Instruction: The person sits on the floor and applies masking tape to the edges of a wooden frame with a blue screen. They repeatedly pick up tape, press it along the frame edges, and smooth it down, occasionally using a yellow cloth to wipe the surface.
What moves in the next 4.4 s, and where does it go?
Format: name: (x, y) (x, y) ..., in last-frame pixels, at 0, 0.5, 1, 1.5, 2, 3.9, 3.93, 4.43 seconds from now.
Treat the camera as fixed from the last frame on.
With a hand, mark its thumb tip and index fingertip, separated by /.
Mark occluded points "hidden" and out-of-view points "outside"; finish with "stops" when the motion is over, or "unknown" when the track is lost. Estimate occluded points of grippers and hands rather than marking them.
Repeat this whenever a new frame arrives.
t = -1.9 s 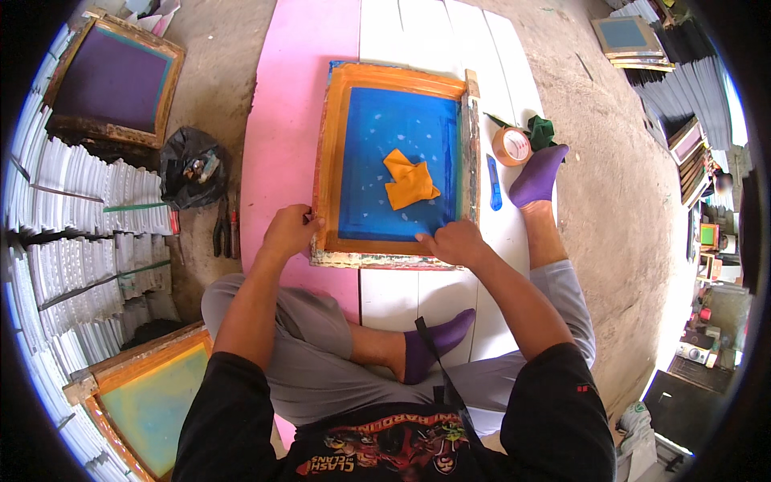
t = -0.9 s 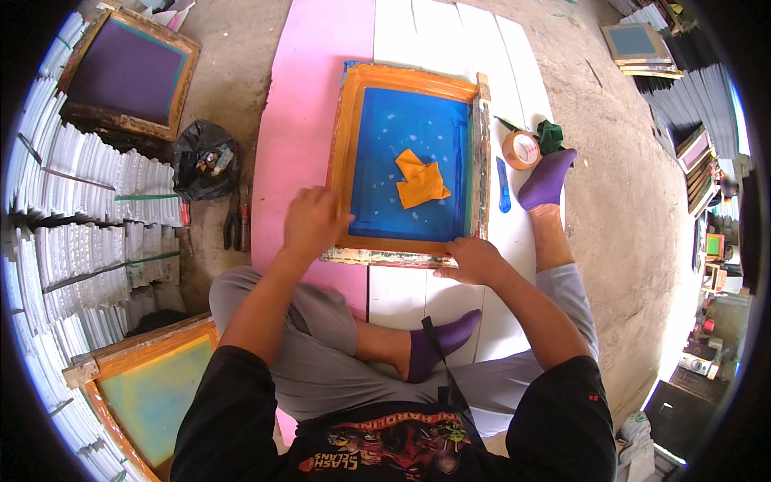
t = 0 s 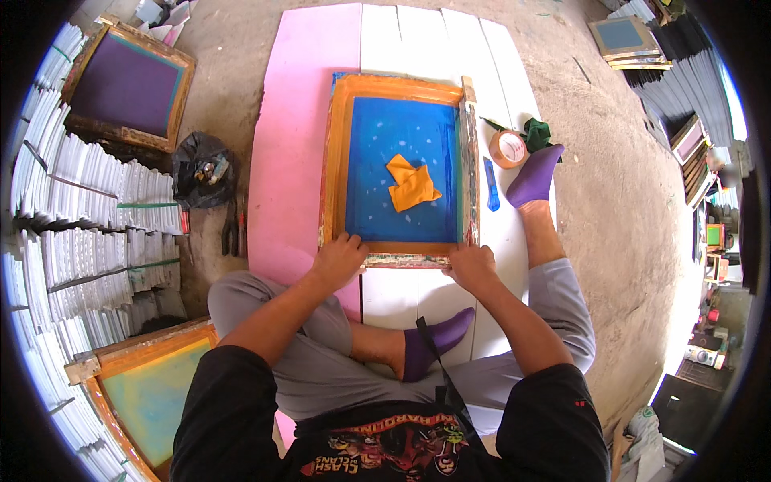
left hand: (359, 266)/(357, 253) (361, 271)/(357, 252) (362, 272)/(358, 252) (362, 272)/(357, 255) (329, 227)/(320, 224) (331, 230)/(318, 232) stops
right hand: (447, 271)/(457, 261) (441, 265)/(442, 255) (456, 240)/(457, 240) (438, 247)/(450, 248) (377, 253)/(384, 255) (344, 275)/(345, 256) (343, 274)/(346, 255) (348, 268)/(349, 252)

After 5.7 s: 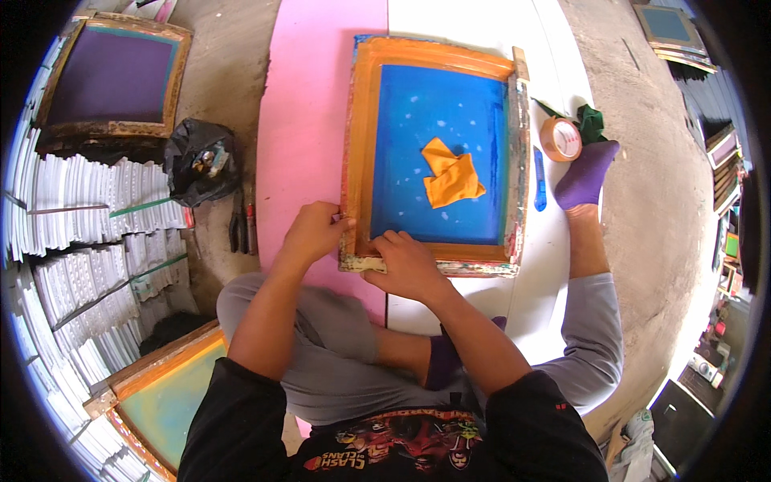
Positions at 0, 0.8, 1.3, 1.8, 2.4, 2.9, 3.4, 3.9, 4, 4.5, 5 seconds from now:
roll of brown tape: (560, 139) (560, 139) (560, 139) (561, 137) (578, 172) (583, 300) (537, 343) (527, 360) (529, 357) (567, 311) (552, 296)
strip of brown tape: hidden hidden hidden hidden hidden hidden hidden (468, 286) (468, 285) (454, 261) (442, 255)
left hand: (352, 223)/(340, 220) (347, 220)/(337, 218) (351, 219)/(340, 220) (340, 203)/(325, 202) (398, 177)/(390, 161) (536, 260)/(535, 223) (503, 260)/(499, 253) (453, 267)/(447, 267) (441, 264)/(436, 264) (349, 242)/(349, 246) (359, 242)/(356, 243)
right hand: (369, 271)/(377, 249) (456, 236)/(474, 255) (382, 254)/(389, 244) (544, 153)/(558, 140) (569, 192)/(572, 185) (557, 299)/(571, 295) (531, 320)/(545, 292) (499, 322)/(515, 288) (502, 320)/(516, 287) (535, 295)/(553, 259) (525, 281)/(538, 254)

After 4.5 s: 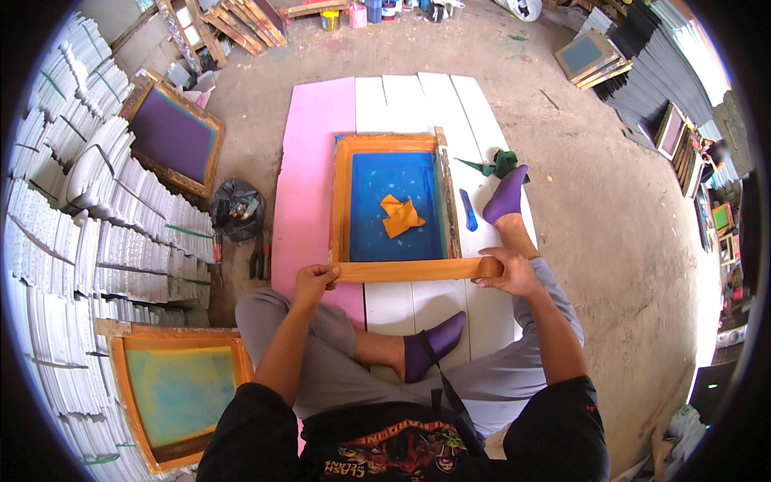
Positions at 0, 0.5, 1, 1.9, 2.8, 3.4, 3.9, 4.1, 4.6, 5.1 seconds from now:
roll of brown tape: (490, 268) (482, 269) (476, 264) (474, 262) stops
blue utility knife: (467, 210) (467, 210) (467, 210) (467, 210) (467, 210) (467, 210) (470, 209) (481, 204) (464, 272) (463, 272)
right hand: (480, 286)/(487, 257) (477, 287)/(480, 262) (471, 280)/(472, 263) (474, 278)/(474, 266) (463, 284)/(459, 256) (469, 243)/(474, 231) (473, 223)/(477, 219) (481, 217)/(485, 213) (467, 291)/(472, 268) (466, 291)/(470, 270)

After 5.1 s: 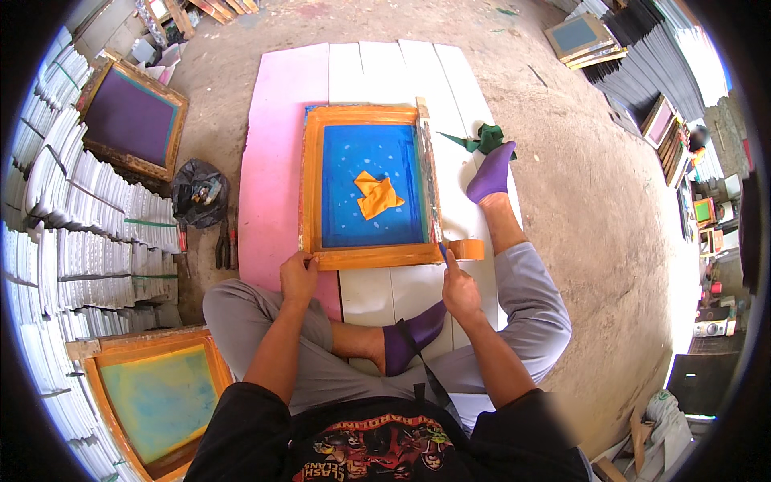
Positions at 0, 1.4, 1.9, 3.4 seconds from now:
roll of brown tape: (467, 249) (468, 249) (476, 241) (489, 147)
blue utility knife: (445, 255) (465, 238) (484, 234) (471, 166)
strip of brown tape: (376, 257) (377, 254) (355, 250) (364, 200)
left hand: (315, 258)/(311, 258) (314, 257)/(309, 256) (285, 250)/(283, 250) (360, 180)/(356, 178)
right hand: (447, 274)/(451, 251) (459, 246)/(474, 231) (484, 248)/(486, 237) (374, 215)/(370, 207)

